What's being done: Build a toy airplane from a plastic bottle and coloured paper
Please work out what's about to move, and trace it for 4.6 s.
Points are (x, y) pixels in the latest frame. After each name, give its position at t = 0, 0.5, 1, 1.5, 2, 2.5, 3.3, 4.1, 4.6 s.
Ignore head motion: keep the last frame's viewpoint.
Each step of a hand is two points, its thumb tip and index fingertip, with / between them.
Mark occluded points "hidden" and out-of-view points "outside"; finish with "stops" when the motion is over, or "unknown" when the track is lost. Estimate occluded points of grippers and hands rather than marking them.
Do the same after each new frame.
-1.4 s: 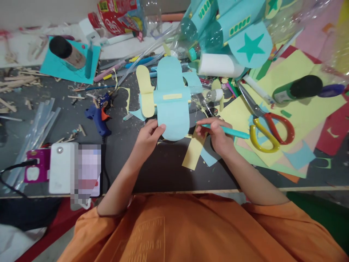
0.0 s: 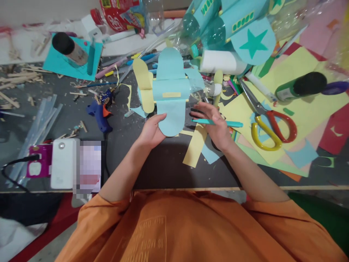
teal marker pen: (218, 122) (197, 124) (186, 128) (184, 128) (190, 126) (198, 124) (208, 124) (204, 127) (193, 135)
left hand: (167, 113)/(173, 110) (173, 128)/(176, 117) (172, 133)/(175, 123) (172, 133)/(175, 123) (172, 133)/(176, 121) (173, 132)/(179, 117) (171, 130)/(175, 118) (170, 129)/(175, 120) (170, 129)/(172, 122)
right hand: (212, 115)/(200, 107) (183, 125)/(181, 120) (176, 129)/(174, 124) (175, 128)/(172, 125) (180, 126)/(179, 123) (186, 123)/(186, 121) (197, 122)/(196, 114) (193, 124)/(192, 121) (183, 133)/(181, 132)

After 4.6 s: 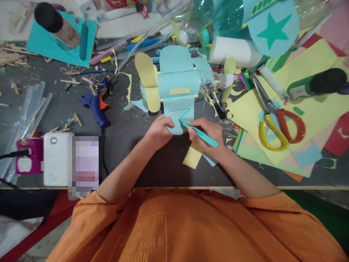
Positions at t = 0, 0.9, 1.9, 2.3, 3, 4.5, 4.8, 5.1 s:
teal marker pen: (200, 133) (205, 116) (198, 123) (197, 129) (204, 117) (209, 128) (199, 125) (191, 124)
left hand: (174, 125)/(176, 118) (173, 122)/(180, 111) (173, 120)/(181, 106) (172, 116)/(184, 100) (173, 116)/(184, 100) (172, 118)/(182, 99) (169, 107)/(182, 97) (167, 106)/(182, 97)
right hand: (188, 131)/(186, 129) (200, 117)/(192, 107) (191, 123)/(183, 119) (189, 128)/(181, 128) (198, 120)/(192, 111) (203, 125)/(196, 130) (194, 126)/(189, 121) (184, 127)/(179, 121)

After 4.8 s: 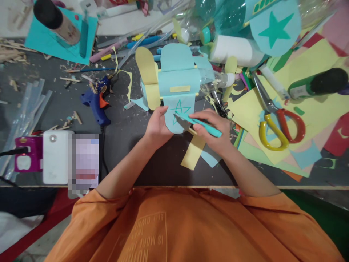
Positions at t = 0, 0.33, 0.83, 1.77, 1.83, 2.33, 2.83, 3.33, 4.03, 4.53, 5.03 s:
teal marker pen: (199, 124) (192, 123) (199, 126) (215, 127) (219, 123) (210, 111) (206, 111) (203, 113) (205, 113) (207, 113) (203, 116)
right hand: (195, 125)/(189, 120) (184, 126)/(180, 120) (191, 125)/(186, 124) (208, 122)/(201, 127) (212, 119)/(204, 121) (199, 110)/(196, 107) (196, 108)/(194, 107) (192, 113)/(189, 112) (193, 111)/(190, 110) (195, 112)/(193, 110) (192, 114)/(190, 114)

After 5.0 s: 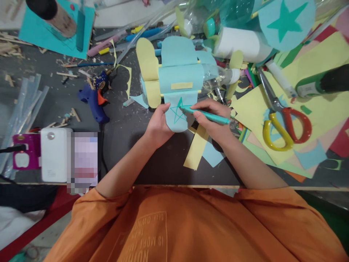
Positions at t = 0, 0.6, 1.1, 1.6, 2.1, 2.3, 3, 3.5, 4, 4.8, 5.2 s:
teal marker pen: (206, 114) (207, 114) (208, 114) (209, 113) (224, 109) (253, 99) (199, 118) (194, 118) stops
yellow paper strip: (196, 148) (209, 151) (217, 155) (217, 153) (221, 148) (223, 144) hidden hidden hidden hidden hidden
right hand: (194, 112)/(192, 112) (195, 112)/(192, 111) (195, 112)/(193, 111) (197, 111)/(194, 110) (213, 104)/(209, 101) (241, 94)/(234, 88) (188, 120)/(186, 113) (185, 122)/(181, 114) stops

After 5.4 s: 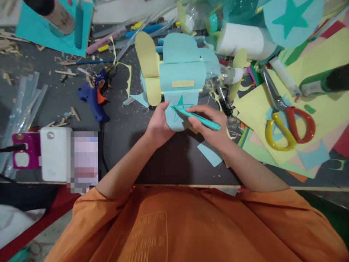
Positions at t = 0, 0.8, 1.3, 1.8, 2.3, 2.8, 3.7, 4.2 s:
teal marker pen: (198, 118) (199, 119) (200, 119) (201, 119) (202, 117) (200, 119) (210, 118) (209, 119)
right hand: (189, 120)/(185, 114) (190, 119)/(186, 115) (191, 118)/(187, 115) (191, 118)/(188, 114) (192, 118)/(188, 114) (190, 119)/(187, 116) (194, 115)/(192, 111) (193, 115)/(191, 111)

